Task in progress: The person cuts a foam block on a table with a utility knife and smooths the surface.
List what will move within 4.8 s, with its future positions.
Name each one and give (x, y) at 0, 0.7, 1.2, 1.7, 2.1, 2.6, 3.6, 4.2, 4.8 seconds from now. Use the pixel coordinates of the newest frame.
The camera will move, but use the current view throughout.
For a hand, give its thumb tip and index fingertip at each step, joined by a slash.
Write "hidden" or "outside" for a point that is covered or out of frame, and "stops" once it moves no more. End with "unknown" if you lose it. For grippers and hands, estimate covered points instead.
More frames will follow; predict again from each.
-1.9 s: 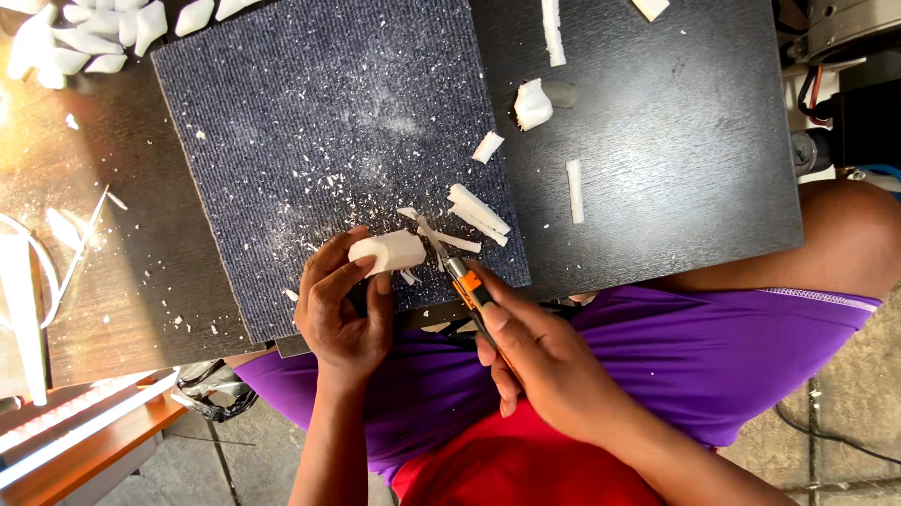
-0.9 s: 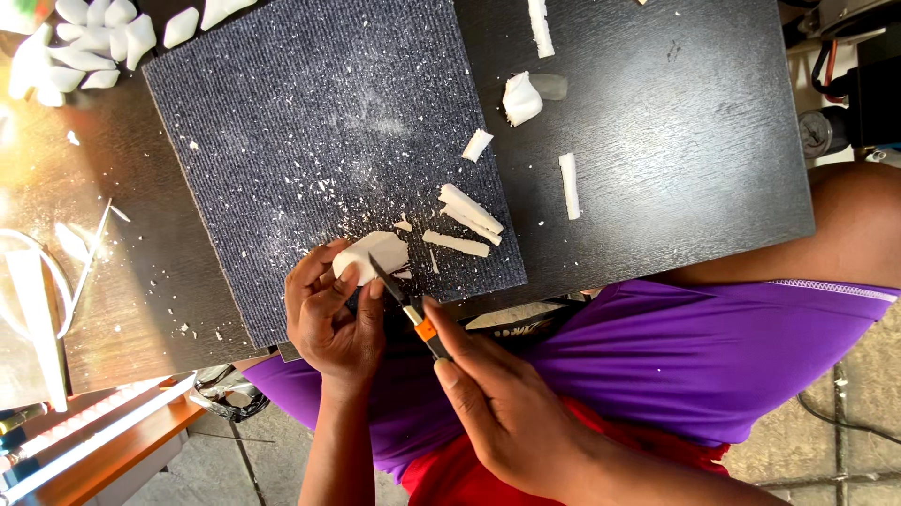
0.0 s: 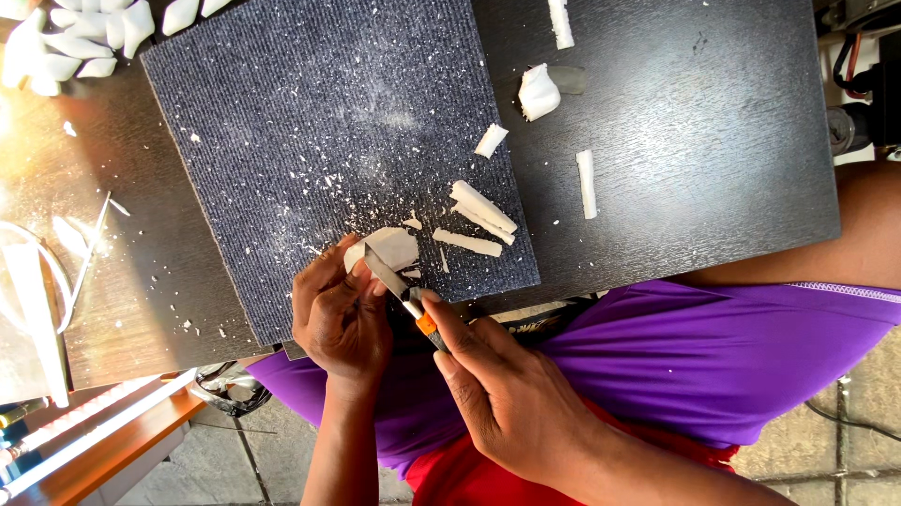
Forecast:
orange and black utility knife: (429, 327) (431, 300) (435, 299) (438, 294) (469, 315) (430, 326) (428, 325) (437, 315) (438, 293)
right hand: (443, 365)/(428, 294) (444, 336)/(430, 270) (448, 334)/(434, 270) (448, 330)/(438, 263) (479, 351)/(467, 285) (446, 367)/(429, 293) (445, 364)/(427, 292) (452, 350)/(432, 282) (451, 324)/(432, 262)

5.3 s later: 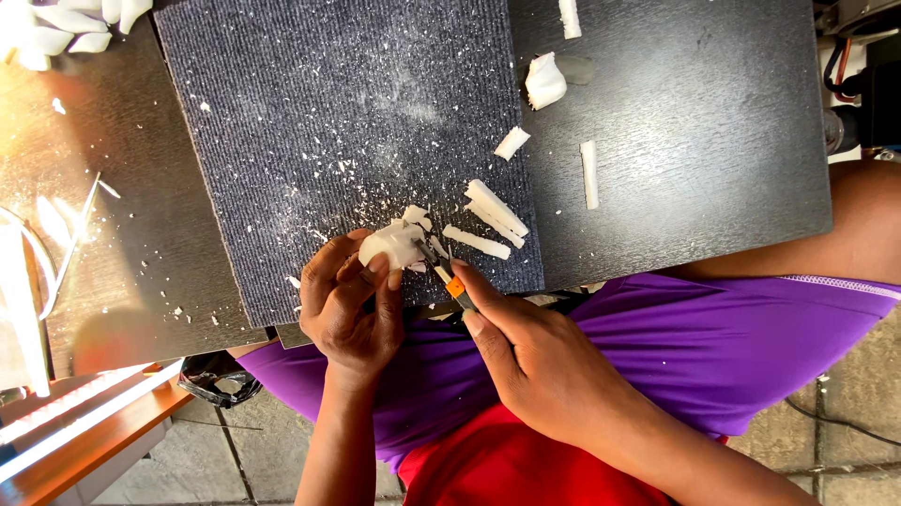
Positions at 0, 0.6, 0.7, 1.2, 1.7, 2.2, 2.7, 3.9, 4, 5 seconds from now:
orange and black utility knife: (459, 292) (483, 284) (507, 317) (524, 324) (514, 326) (450, 318) (440, 312) (451, 297) (443, 278) (479, 299)
left hand: (390, 270)/(382, 262) (398, 272)/(359, 267) (381, 277)/(351, 263) (392, 272)/(362, 254) (387, 273)/(364, 255) (390, 270)/(362, 249) (390, 271)/(357, 245) (393, 268)/(360, 250) (393, 268)/(359, 250) (374, 276)/(344, 244)
right hand: (469, 322)/(453, 260) (499, 308)/(474, 258) (507, 299)/(474, 261) (522, 279)/(470, 285) (517, 296)/(469, 270) (467, 355)/(448, 281) (453, 349)/(441, 277) (465, 326)/(450, 263) (455, 310)/(442, 247) (493, 330)/(476, 261)

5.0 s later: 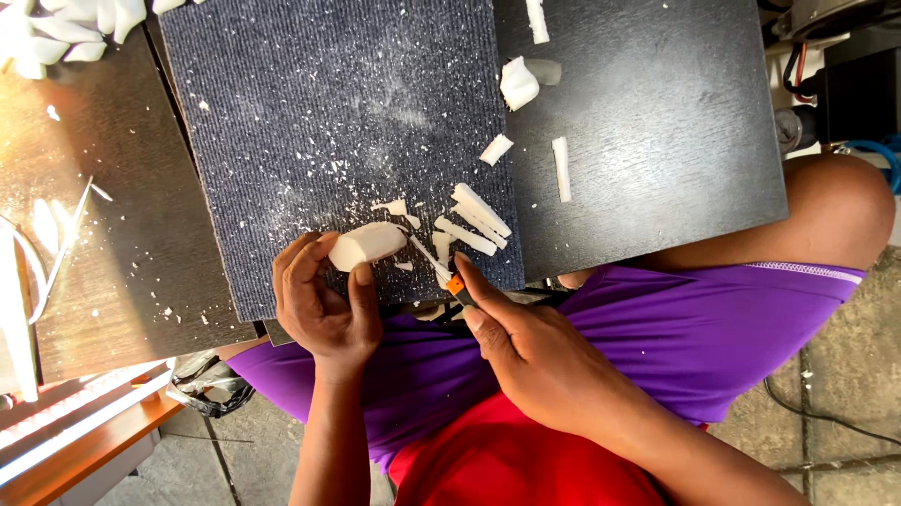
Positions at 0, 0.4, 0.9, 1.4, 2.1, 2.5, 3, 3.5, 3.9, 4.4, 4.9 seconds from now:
orange and black utility knife: (459, 290) (500, 305) (442, 297) (426, 307) (424, 309) (424, 309) (411, 288) (413, 278) (426, 279) (435, 283) (449, 286)
left hand: (358, 269)/(330, 240) (356, 267)/(339, 228) (370, 271)/(343, 238) (372, 270)/(344, 242) (376, 269)/(345, 246) (377, 269)/(348, 248) (378, 273)/(347, 255) (378, 271)/(347, 251) (381, 268)/(348, 247) (381, 268)/(351, 249) (367, 261)/(333, 243)
right hand: (472, 318)/(456, 255) (502, 277)/(465, 254) (458, 327)/(435, 262) (439, 337)/(421, 271) (436, 338)/(419, 273) (436, 345)/(420, 277) (423, 323)/(408, 257) (426, 308)/(414, 248) (433, 306)/(425, 249) (443, 307)/(433, 247) (461, 312)/(452, 251)

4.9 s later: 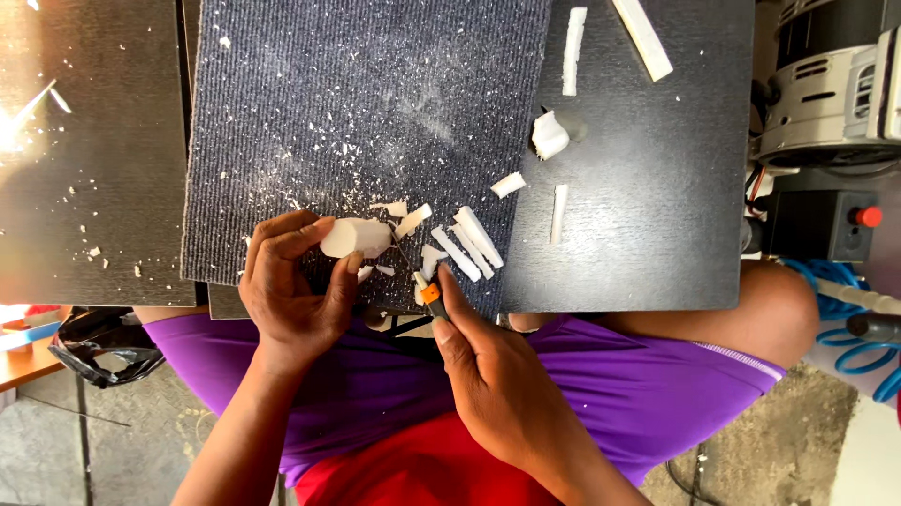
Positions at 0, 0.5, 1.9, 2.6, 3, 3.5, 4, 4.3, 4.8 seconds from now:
white foam block: (355, 238) (336, 216) (378, 238) (394, 246) (400, 252) (398, 250) (376, 236) (355, 233) (363, 246)
orange and black utility knife: (432, 298) (454, 262) (477, 161) (471, 296) (454, 322) (452, 321) (459, 311) (457, 314) (444, 312)
left hand: (354, 252)/(324, 225) (339, 243)/(301, 211) (382, 255)/(364, 234) (395, 268)/(386, 242) (401, 275)/(390, 251) (401, 274)/(384, 256) (371, 252)/(347, 220) (340, 245)/(324, 209) (371, 266)/(352, 226)
right hand: (440, 326)/(440, 264) (415, 310)/(428, 287) (470, 211)/(480, 132) (476, 335)/(454, 271) (462, 353)/(451, 293) (460, 357)/(452, 291) (467, 343)/(454, 286) (463, 347)/(456, 289) (450, 350)/(449, 283)

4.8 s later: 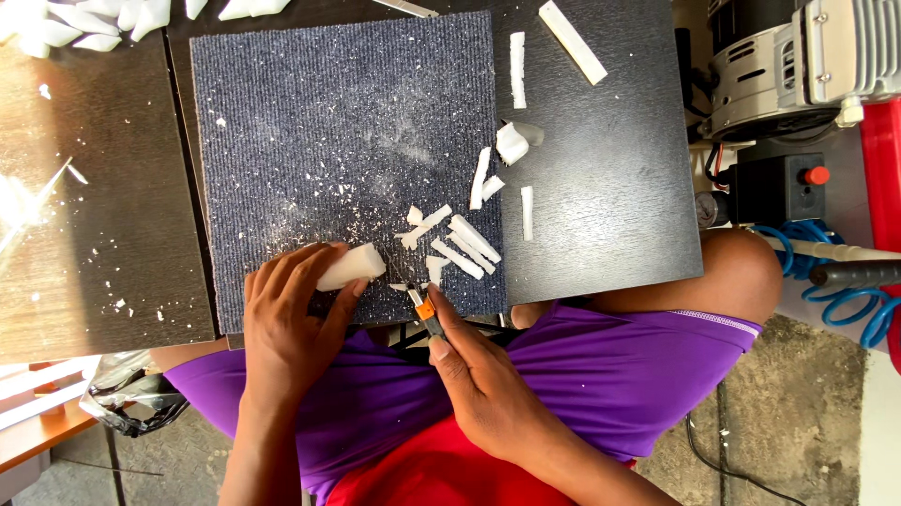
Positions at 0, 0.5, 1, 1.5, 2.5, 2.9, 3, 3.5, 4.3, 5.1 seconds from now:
white foam block: (351, 266) (354, 274) (357, 274) (359, 274) (356, 273) (355, 273) (355, 272) (355, 273) (332, 275) (354, 263)
orange and black utility knife: (428, 313) (408, 320) (405, 318) (403, 316) (400, 309) (399, 304) (396, 301) (410, 320) (472, 343) (480, 340)
left hand: (360, 282)/(338, 249) (366, 284)/(345, 263) (365, 282)/(349, 266) (365, 280)/(349, 266) (365, 279)/(346, 271) (363, 277)/(344, 273) (364, 278)/(344, 274) (361, 276)/(345, 271) (353, 289)/(315, 253) (354, 288)/(359, 259)
right hand: (437, 345)/(431, 288) (417, 351)/(410, 295) (414, 345)/(405, 290) (409, 341)/(403, 287) (404, 336)/(401, 286) (403, 333)/(400, 283) (401, 327)/(399, 278) (413, 348)/(414, 297) (474, 317)/(438, 301) (487, 311)/(441, 309)

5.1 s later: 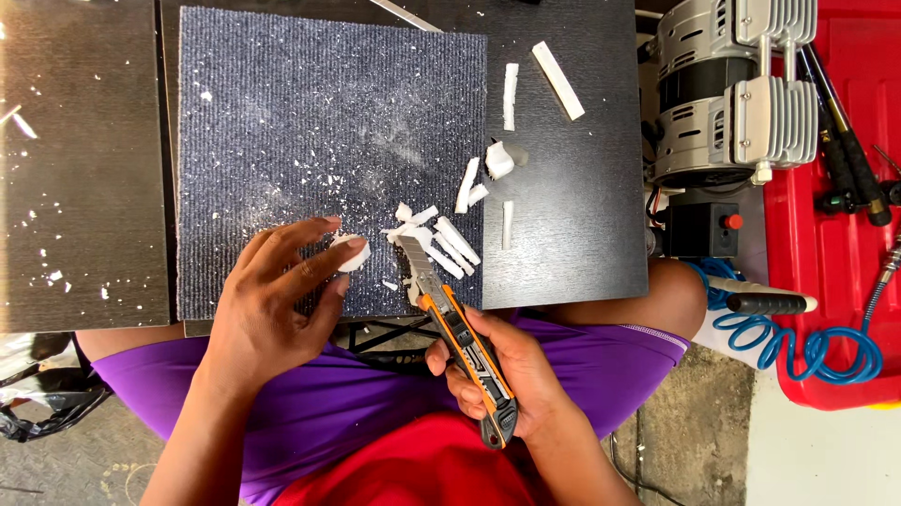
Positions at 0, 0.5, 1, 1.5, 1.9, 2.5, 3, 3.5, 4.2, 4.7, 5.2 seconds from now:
white foam block: (349, 253) (313, 249) (334, 254) (342, 257) stops
orange and black utility knife: (458, 340) (459, 346) (408, 301) (393, 308) (397, 308) (392, 303) (396, 308) (395, 305) (397, 310) (387, 300) (385, 295)
left hand: (344, 279)/(356, 250) (312, 274)/(298, 237) (339, 273)/(330, 245) (354, 271)/(340, 242) (353, 269)/(341, 243) (352, 270)/(342, 250) (354, 269)/(342, 252) (352, 269)/(342, 252) (349, 271)/(333, 243) stops
right hand: (468, 313)/(421, 308) (466, 315)/(430, 319) (417, 333)/(413, 279) (399, 337)/(398, 287) (402, 337)/(400, 285) (397, 331)/(393, 279) (405, 334)/(397, 286) (403, 328)/(393, 283) (403, 339)/(400, 286) (391, 329)/(389, 276) (389, 324)/(386, 275)

